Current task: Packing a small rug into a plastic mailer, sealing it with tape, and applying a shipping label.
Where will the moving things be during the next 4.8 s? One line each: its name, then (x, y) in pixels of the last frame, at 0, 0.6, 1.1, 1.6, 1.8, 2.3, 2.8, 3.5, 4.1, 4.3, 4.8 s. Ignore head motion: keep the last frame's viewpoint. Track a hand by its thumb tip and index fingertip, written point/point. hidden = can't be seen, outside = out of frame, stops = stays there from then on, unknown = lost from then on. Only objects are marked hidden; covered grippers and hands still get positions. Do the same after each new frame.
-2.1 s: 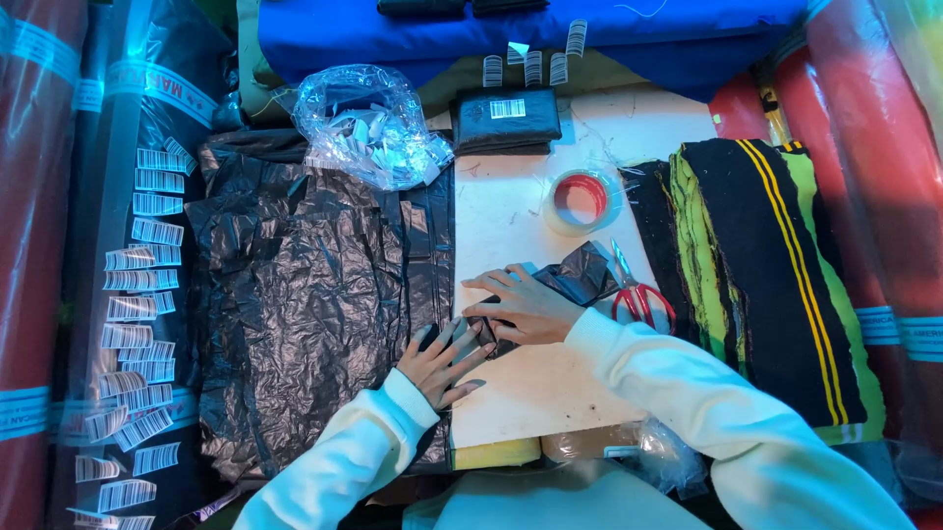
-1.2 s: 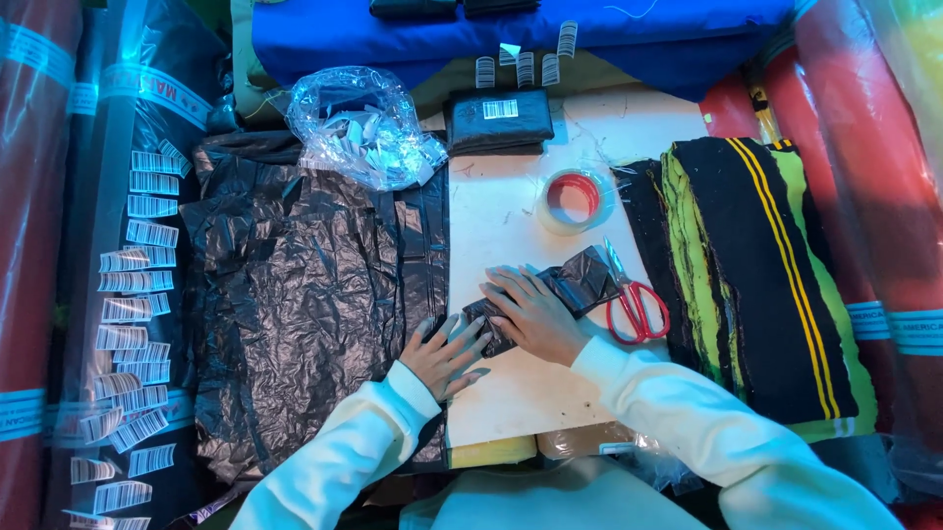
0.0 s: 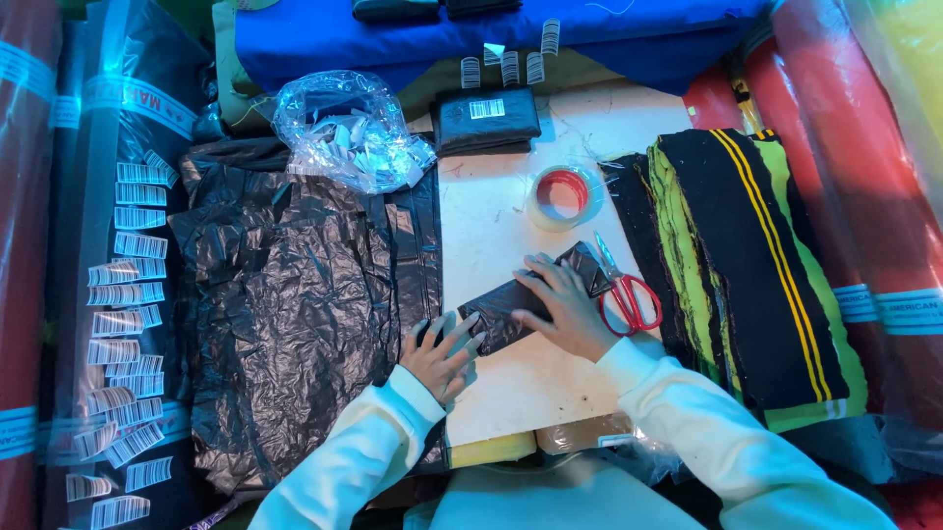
red-handled scissors: (622, 289) (622, 289) (622, 289) (622, 289) (622, 289) (622, 289) (622, 289) (617, 284) (645, 276) (632, 270) (599, 269)
right hand: (515, 313)/(511, 274) (541, 213)/(553, 209) (545, 199)/(549, 205) (552, 209)/(542, 213) (588, 191)/(586, 189) (575, 220)/(574, 213) (559, 222)/(556, 219) (610, 313)/(629, 293) (632, 291)/(639, 278) (620, 280)/(610, 291) (591, 276)/(590, 298)

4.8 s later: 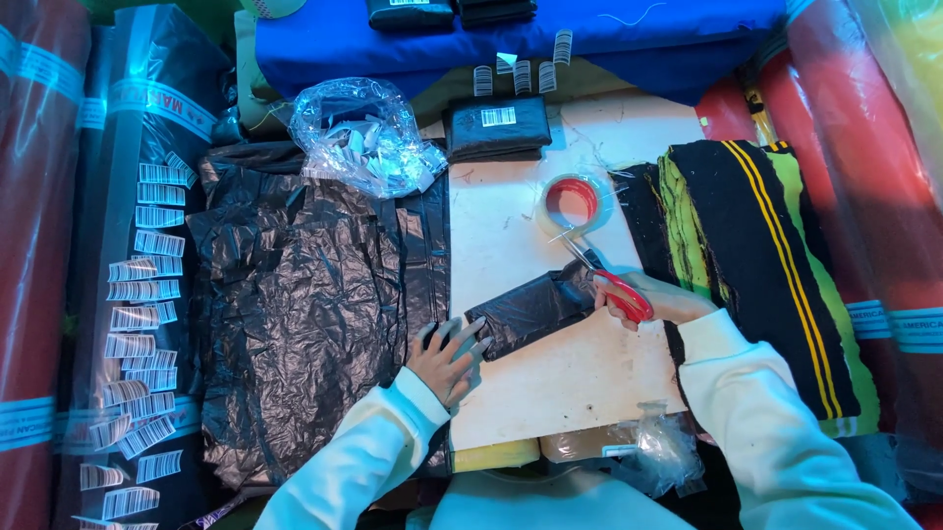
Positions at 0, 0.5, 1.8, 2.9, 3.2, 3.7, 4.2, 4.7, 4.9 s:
red-handled scissors: (606, 280) (601, 275) (561, 341) (637, 298) stops
strip of clear tape: (569, 233) (568, 235) (510, 313) hidden hidden hidden hidden hidden hidden
left hand: (467, 375)/(466, 363) (470, 375)/(469, 363) (472, 375)/(471, 360) (471, 374)/(468, 363) (468, 375)/(473, 358) (464, 373)/(488, 341) (463, 372)/(486, 348) (465, 372)/(474, 358) (464, 371)/(481, 352)
right hand: (599, 286)/(597, 308) (596, 280)/(597, 300) (549, 342)/(554, 364) (641, 309)/(655, 286) (525, 306)/(517, 302) (475, 321)/(476, 322) (492, 327)/(495, 327) stops

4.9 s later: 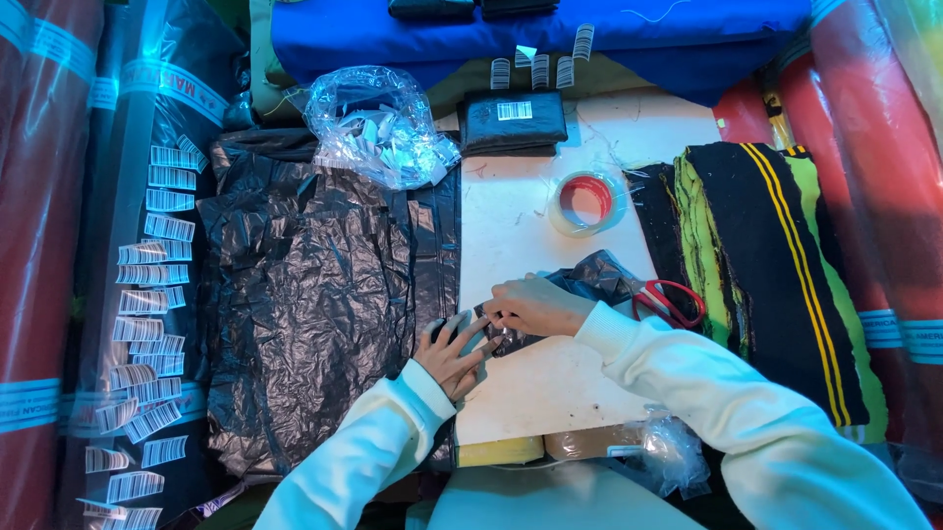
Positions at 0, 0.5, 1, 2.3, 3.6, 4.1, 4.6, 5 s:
black plastic-wrapped package: (551, 305) (552, 304) (553, 304) (550, 305) (523, 302) (528, 298) stops
left hand: (473, 366)/(490, 348) (475, 365)/(495, 344) (474, 367)/(484, 353) (476, 366)/(484, 355) (510, 310)/(510, 284) (512, 302)/(524, 278) (536, 302)/(539, 282) (525, 303)/(519, 283)
right hand: (496, 323)/(500, 320) (498, 325)/(500, 316) (496, 314)/(496, 310) (491, 318)/(502, 326) (545, 301)/(529, 276) (554, 291)/(532, 275) (564, 288)/(547, 276) (546, 298)/(549, 269)

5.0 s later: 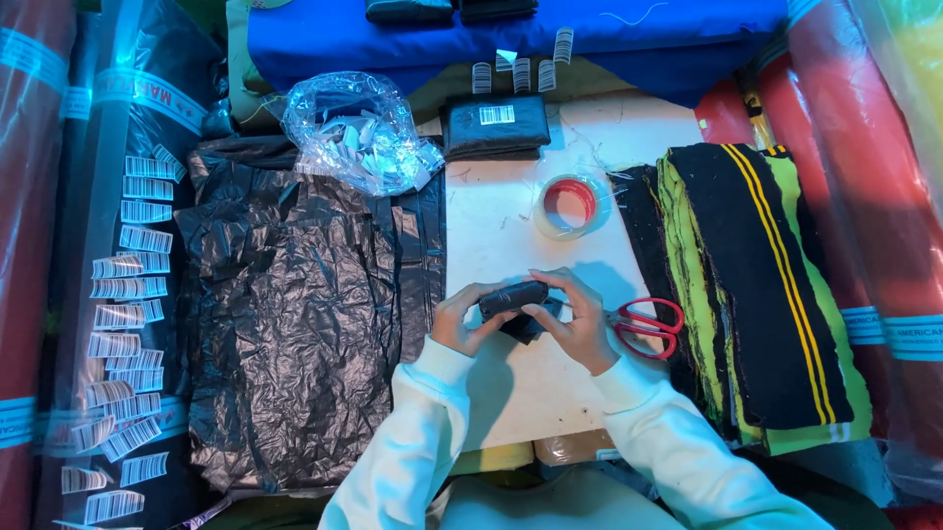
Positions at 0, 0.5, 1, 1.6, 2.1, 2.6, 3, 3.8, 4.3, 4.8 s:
left hand: (508, 310)/(502, 289) (483, 303)/(494, 273) (477, 307)/(492, 277) (479, 294)/(492, 286) (484, 303)/(480, 282) (478, 293)/(485, 290) (473, 294)/(488, 290) (460, 291)/(494, 282) (518, 331)/(507, 300) (504, 334)/(508, 347)
right hand: (528, 304)/(531, 275) (527, 298)/(524, 282) (525, 299)/(522, 282) (526, 299)/(524, 284) (524, 299)/(522, 282) (524, 298)/(522, 280) (521, 300)/(522, 283) (539, 277)/(517, 279) (515, 329)/(517, 292) (521, 291)/(508, 284)

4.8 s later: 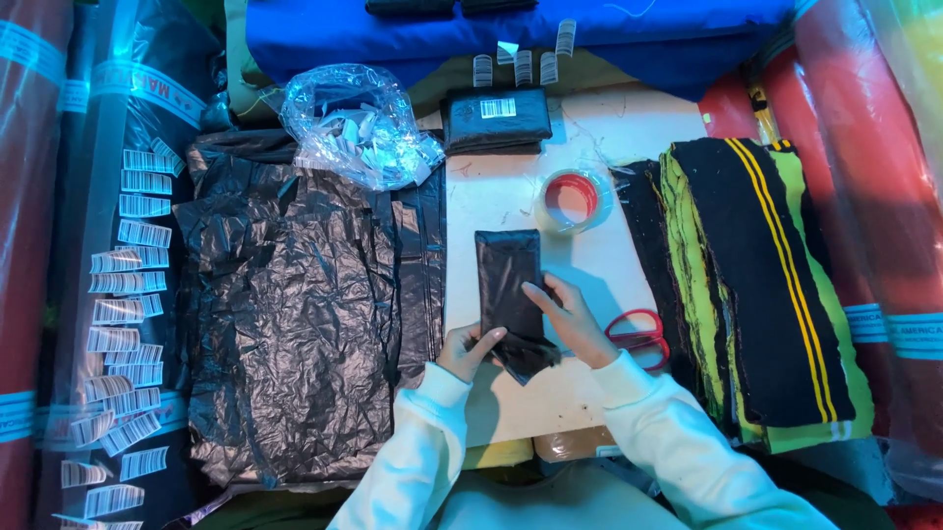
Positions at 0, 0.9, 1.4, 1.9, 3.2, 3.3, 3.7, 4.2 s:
black plastic-wrapped package: (513, 302) (521, 319) (520, 321) (515, 321) (513, 336) (513, 336) (518, 340) (519, 344)
left hand: (504, 329)/(508, 342) (508, 324)/(498, 348) (494, 312)/(513, 332) (511, 317)/(505, 345) (518, 355)/(518, 365) (516, 353)/(518, 361) (523, 358)/(518, 371) (528, 365)/(526, 363)
right hand: (521, 285)/(508, 278) (535, 328)/(528, 324) (524, 327)/(515, 334) (523, 342)/(513, 350) (548, 298)/(552, 263) (543, 292)/(543, 264) (542, 293)/(543, 264) (542, 292)/(551, 247)

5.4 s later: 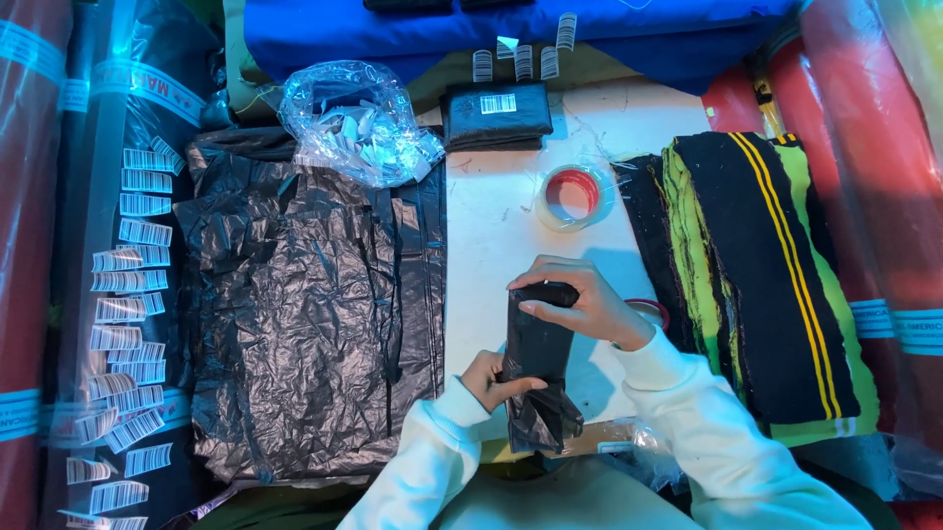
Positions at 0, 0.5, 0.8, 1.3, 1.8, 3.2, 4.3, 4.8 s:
black plastic-wrapped package: (539, 361) (531, 357) (533, 354) (527, 350) (506, 325) (505, 320) (508, 310) (509, 309)
left hand: (529, 379)/(527, 361) (529, 387)/(530, 369) (533, 378)/(528, 387) (527, 359)/(524, 372) (504, 330)/(495, 321) (521, 355)/(510, 315) (530, 344)/(524, 314) (526, 335)/(514, 308)
right hand: (521, 304)/(509, 291) (569, 292)/(554, 297) (539, 278)/(528, 290) (510, 315)/(510, 322) (513, 339)/(512, 314) (598, 310)/(578, 290) (519, 277)/(520, 272) (513, 296)/(499, 263)

